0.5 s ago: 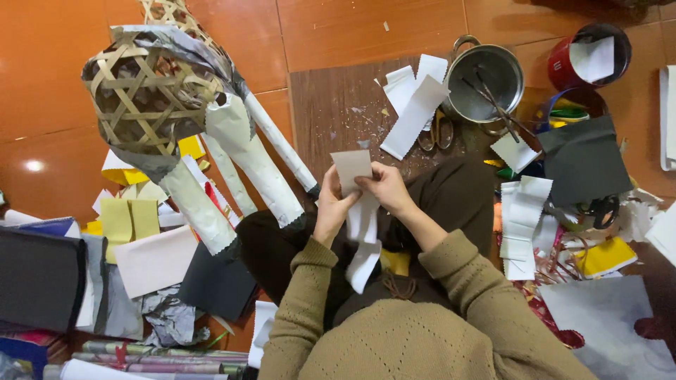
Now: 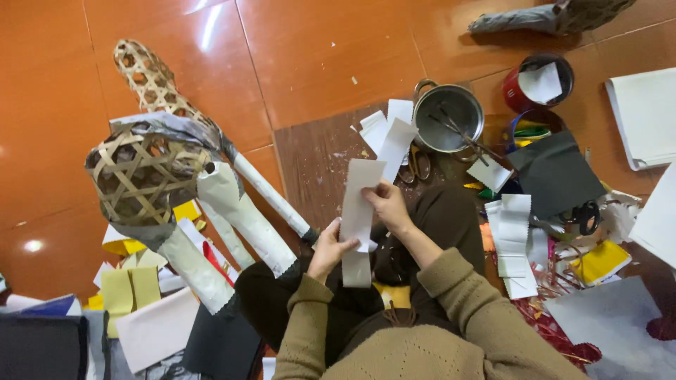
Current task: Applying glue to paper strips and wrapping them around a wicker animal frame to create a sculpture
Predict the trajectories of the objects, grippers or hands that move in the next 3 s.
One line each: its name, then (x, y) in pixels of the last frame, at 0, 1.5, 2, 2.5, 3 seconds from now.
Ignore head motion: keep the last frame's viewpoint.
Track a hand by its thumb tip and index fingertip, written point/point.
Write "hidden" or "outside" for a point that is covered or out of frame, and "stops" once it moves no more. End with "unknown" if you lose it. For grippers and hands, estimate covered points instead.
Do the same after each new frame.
long white paper strips: (359, 220) (368, 237) (365, 234) (347, 183) (336, 191)
left hand: (361, 243)/(354, 226) (353, 241)/(354, 225) (351, 225)/(349, 207) (349, 231)/(342, 221) (348, 228)/(330, 222)
right hand: (358, 195)/(361, 189) (371, 233)/(370, 231) (362, 235)/(367, 238) (346, 143)/(352, 134) (469, 148)/(466, 138)

